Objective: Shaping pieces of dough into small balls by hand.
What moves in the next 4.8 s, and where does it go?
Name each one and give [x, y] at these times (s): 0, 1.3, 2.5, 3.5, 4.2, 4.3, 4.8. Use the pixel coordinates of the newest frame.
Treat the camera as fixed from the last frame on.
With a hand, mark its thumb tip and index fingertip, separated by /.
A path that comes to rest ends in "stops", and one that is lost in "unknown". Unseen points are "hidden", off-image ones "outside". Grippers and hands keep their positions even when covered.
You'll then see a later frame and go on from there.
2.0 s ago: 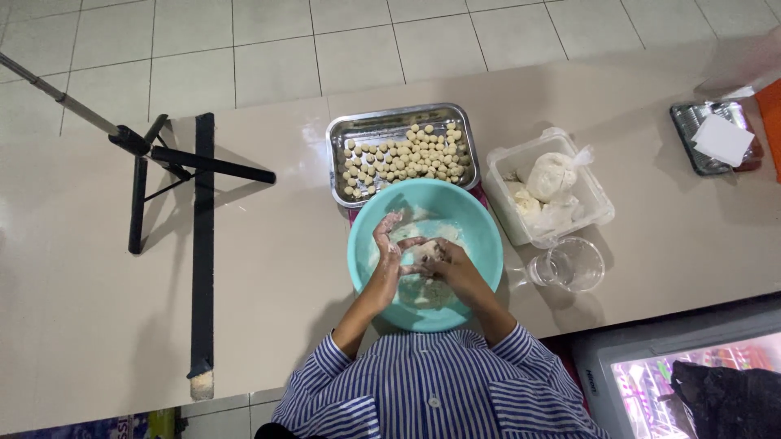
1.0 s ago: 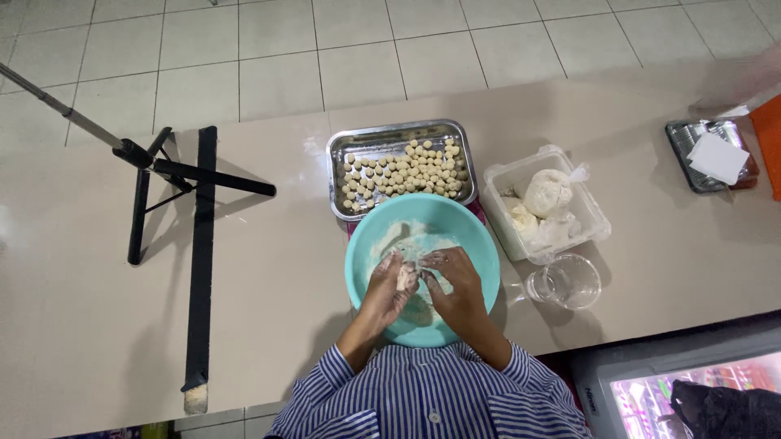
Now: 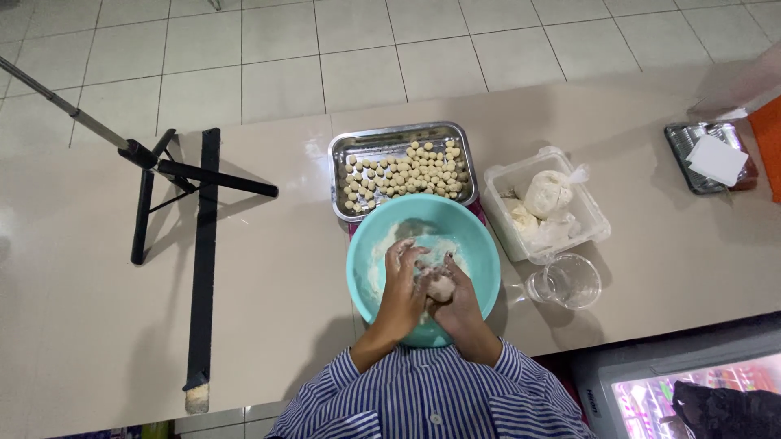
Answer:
lump of pale dough: [441, 288] [424, 269] [439, 275] [412, 278] [429, 276] [429, 278] [449, 282]
left hand: [432, 273]/[427, 252] [431, 263]/[437, 269] [398, 250]/[418, 243] [410, 257]/[426, 255] [428, 271]/[438, 265] [437, 273]/[440, 260] [416, 262]/[422, 254]
right hand: [450, 258]/[433, 262] [439, 249]/[449, 225] [448, 251]/[441, 269] [438, 262]/[436, 267] [434, 274]/[423, 258] [439, 270]/[424, 270] [448, 265]/[448, 293]

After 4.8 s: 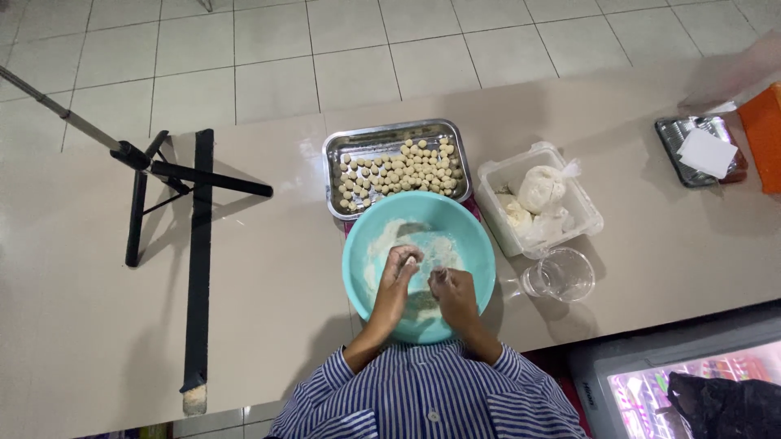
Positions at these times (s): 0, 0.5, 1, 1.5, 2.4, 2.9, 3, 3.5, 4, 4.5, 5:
lump of pale dough: [444, 280] [402, 278] [395, 276] [434, 278] [439, 283] [411, 273] [411, 275] [412, 273] [412, 271] [426, 274] [421, 273]
left hand: [411, 261]/[417, 253] [387, 252]/[420, 251] [395, 255]/[403, 272] [438, 296]/[437, 290] [406, 263]/[405, 252] [395, 256]/[420, 251] [396, 255]/[425, 257] [424, 273]/[423, 273] [422, 275]/[414, 242] [435, 292]/[434, 252] [422, 281]/[422, 257]
right hand: [443, 263]/[444, 292] [403, 289]/[399, 275] [424, 283]/[425, 274] [442, 257]/[428, 273] [450, 253]/[447, 284] [417, 271]/[409, 248] [424, 272]/[413, 248] [426, 280]/[427, 262] [424, 287]/[420, 262] [440, 270]/[434, 261] [428, 283]/[423, 267]

